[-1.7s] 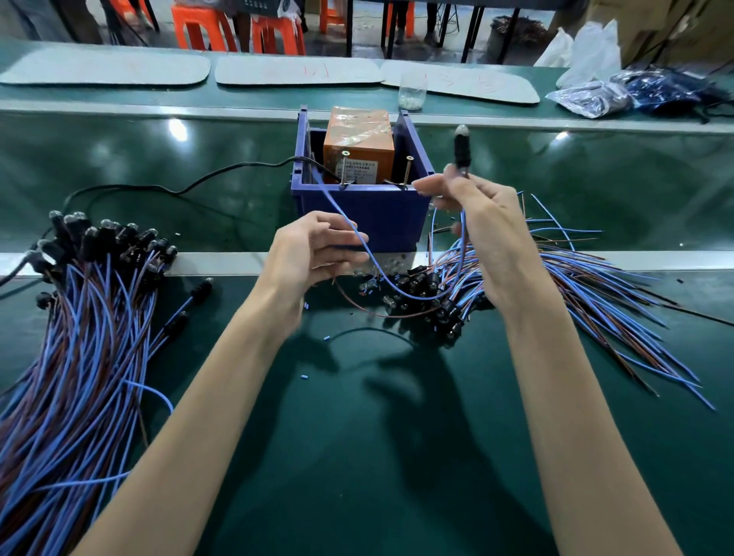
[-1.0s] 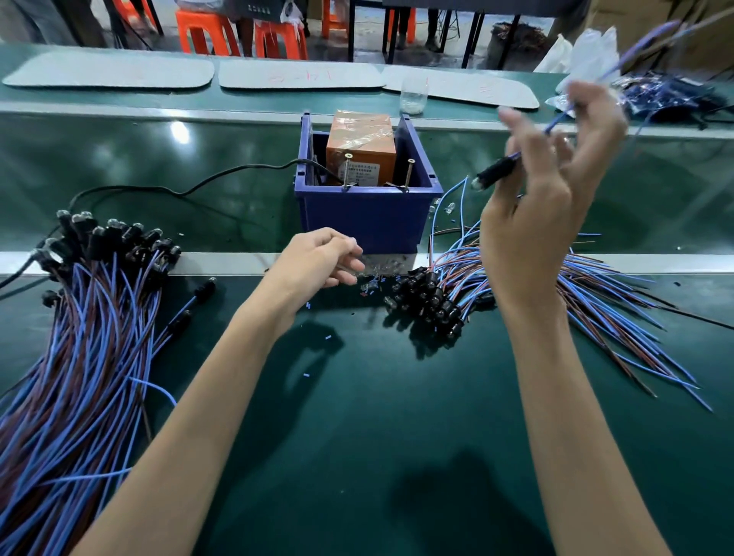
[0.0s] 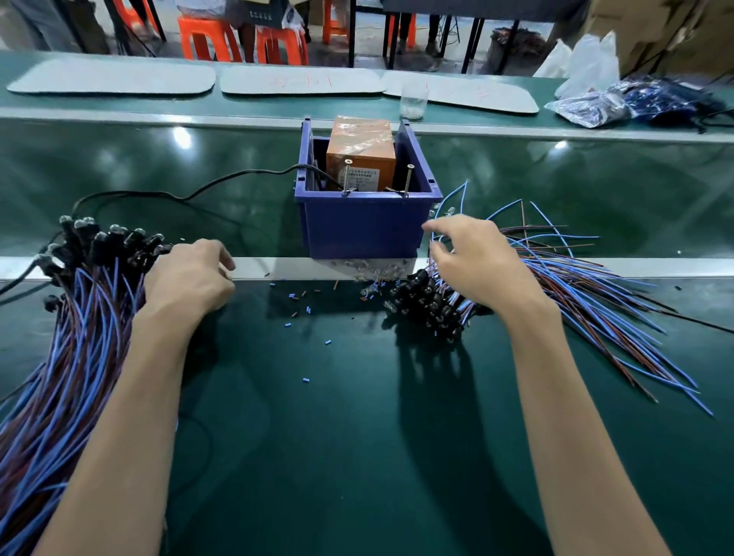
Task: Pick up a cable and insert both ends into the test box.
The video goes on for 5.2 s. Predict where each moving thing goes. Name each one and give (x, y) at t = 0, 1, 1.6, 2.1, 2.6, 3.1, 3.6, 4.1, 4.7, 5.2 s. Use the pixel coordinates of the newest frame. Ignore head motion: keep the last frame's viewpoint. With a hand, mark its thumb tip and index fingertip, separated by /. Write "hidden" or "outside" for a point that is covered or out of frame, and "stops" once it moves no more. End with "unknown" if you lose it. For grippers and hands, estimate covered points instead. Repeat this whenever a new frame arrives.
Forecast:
blue and brown cable with black bulb socket: hidden (339, 223) (416, 313) (421, 328) (425, 330) (422, 334) (420, 322) (418, 318) (412, 302) (414, 313)
left hand: (214, 281)/(230, 265) (316, 197)/(372, 232) (335, 182)/(349, 228) (395, 223)/(395, 273) (386, 215)/(392, 258) (387, 221)/(391, 261) (372, 205)/(398, 246) (383, 220)/(389, 261) (361, 216)/(365, 258) (379, 228)/(382, 270)
right hand: (437, 241)/(422, 225) (413, 184)/(399, 190) (441, 178)/(437, 206) (426, 184)/(414, 200) (418, 210)/(421, 216) (398, 223)/(405, 229) (415, 207)/(421, 221) (421, 203)/(424, 218) (444, 194)/(430, 205) (408, 211)/(410, 226)

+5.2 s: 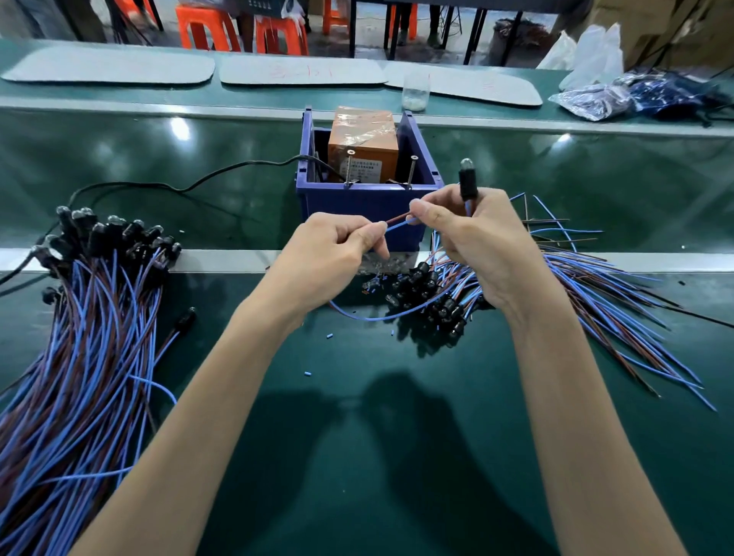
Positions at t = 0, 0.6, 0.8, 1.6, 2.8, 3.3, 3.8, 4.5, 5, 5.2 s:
blue and brown cable with black bulb socket: (419, 307) (419, 303) (420, 302) (416, 279) (415, 301) (402, 323) (407, 296) (427, 284) (428, 277) (427, 273)
left hand: (382, 220)/(385, 263) (387, 225)/(385, 266) (388, 226)/(386, 266) (369, 214)/(365, 258) (353, 204)/(367, 217) (380, 198)/(383, 216) (320, 187)/(326, 200) (317, 209)/(323, 191) (325, 217)/(326, 183) (324, 214)/(322, 186)
right hand: (412, 204)/(414, 218) (413, 204)/(415, 222) (414, 206)/(415, 225) (464, 184)/(457, 194) (444, 165)/(420, 180) (382, 202)/(382, 200) (434, 178)/(434, 183) (459, 194)/(455, 175) (460, 203)/(449, 183) (459, 202)/(452, 185)

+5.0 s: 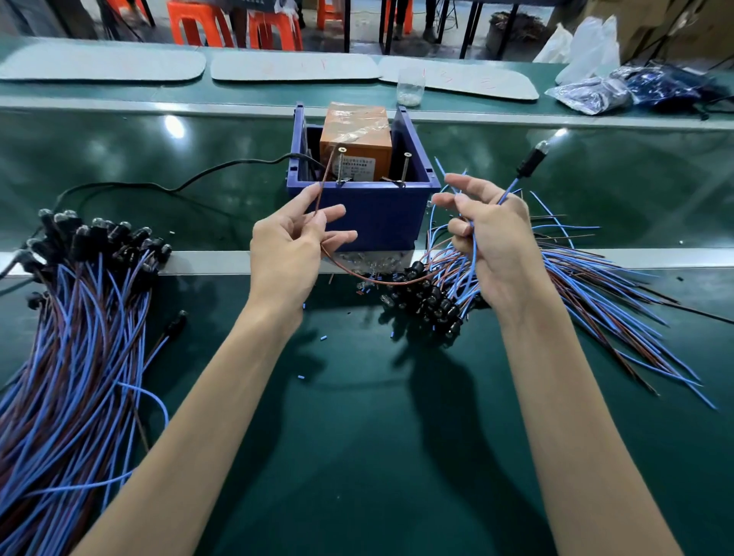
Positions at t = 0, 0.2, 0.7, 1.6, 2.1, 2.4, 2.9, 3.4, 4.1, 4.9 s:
blue and brown cable with black bulb socket: (422, 277) (422, 273) (421, 272) (420, 277) (420, 273) (421, 271) (422, 271) (421, 271) (420, 275) (411, 249)
left hand: (317, 217)/(317, 182) (315, 214)/(313, 185) (309, 218)/(318, 193) (314, 219)/(327, 195) (305, 223)/(323, 200) (303, 224)/(324, 204) (302, 226)/(324, 205) (300, 226)/(323, 206) (304, 228)/(328, 208) (316, 249)/(332, 234)
right hand: (455, 201)/(443, 180) (453, 200)/(446, 183) (452, 197)/(432, 185) (449, 204)/(427, 188) (449, 209)/(426, 195) (448, 214)/(426, 198) (448, 216)/(427, 200) (447, 216)/(426, 200) (447, 217)/(424, 202) (467, 177)/(440, 200)

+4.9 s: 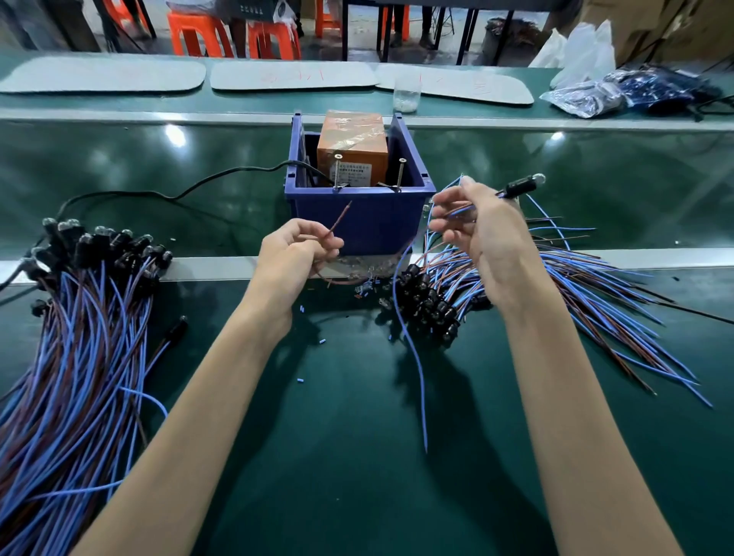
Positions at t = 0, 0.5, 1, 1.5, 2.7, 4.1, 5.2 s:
blue and brown cable with black bulb socket: (407, 252) (459, 182) (440, 263) hidden hidden hidden hidden
blue and brown cable with black bulb socket: (153, 359) (153, 359) (155, 364) (157, 368) (384, 223) (409, 326) (408, 319)
left hand: (314, 253)/(330, 238) (363, 260)/(362, 263) (224, 314)/(229, 291) (200, 338)/(190, 319) (398, 214)/(418, 281) (393, 235)/(390, 286) (382, 224)/(374, 254)
right hand: (461, 181)/(435, 204) (524, 146)/(501, 126) (454, 279)/(426, 259) (426, 243)/(416, 236) (408, 189)/(396, 207) (407, 221)/(414, 221) (392, 224)/(398, 236)

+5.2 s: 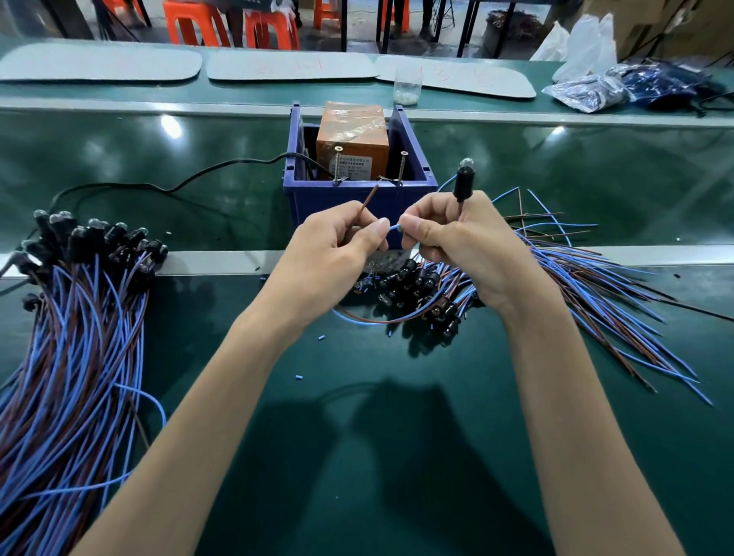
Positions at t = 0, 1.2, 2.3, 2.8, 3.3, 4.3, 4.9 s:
blue and brown cable with black bulb socket: (413, 316) (412, 324) (409, 300) (407, 311) (403, 330) (425, 275) (423, 286)
left hand: (385, 218)/(377, 250) (385, 248)/(373, 278) (339, 196)/(348, 238) (352, 194)/(366, 187) (349, 187)/(346, 188) (296, 208)/(301, 187) (304, 214)/(315, 193)
right hand: (395, 218)/(401, 231) (390, 219)/(392, 224) (447, 160)/(430, 203) (397, 176)/(396, 209) (358, 230)/(365, 230) (464, 202)/(445, 181) (446, 204)/(434, 191)

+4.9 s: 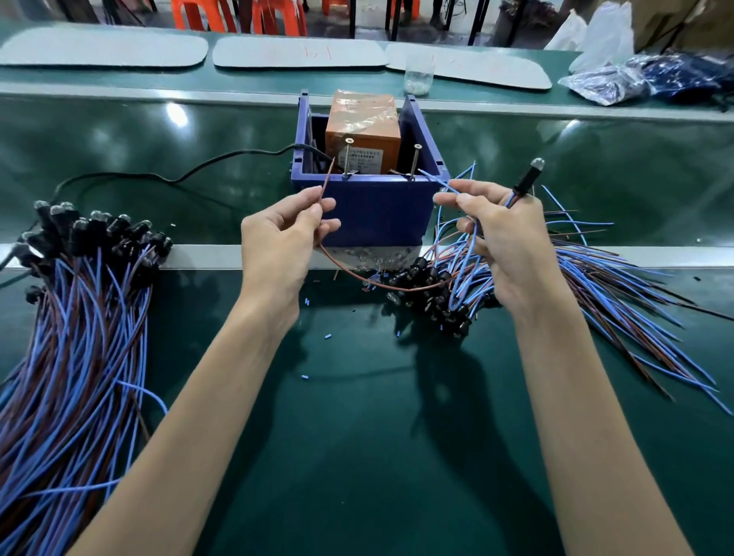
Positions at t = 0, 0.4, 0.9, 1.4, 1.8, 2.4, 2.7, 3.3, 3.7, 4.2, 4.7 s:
blue and brown cable with black bulb socket: (434, 285) (436, 280) (433, 274) (433, 278) (432, 279) (431, 278) (430, 277) (430, 277) (429, 278) (431, 266) (431, 269)
left hand: (312, 208)/(324, 187) (311, 203)/(318, 188) (310, 205)/(323, 193) (315, 209)/(330, 198) (318, 209)/(336, 198) (323, 211)/(341, 199) (323, 211)/(341, 201) (323, 212)/(342, 202) (325, 215)/(341, 205) (307, 202)/(322, 191) (308, 202)/(322, 189)

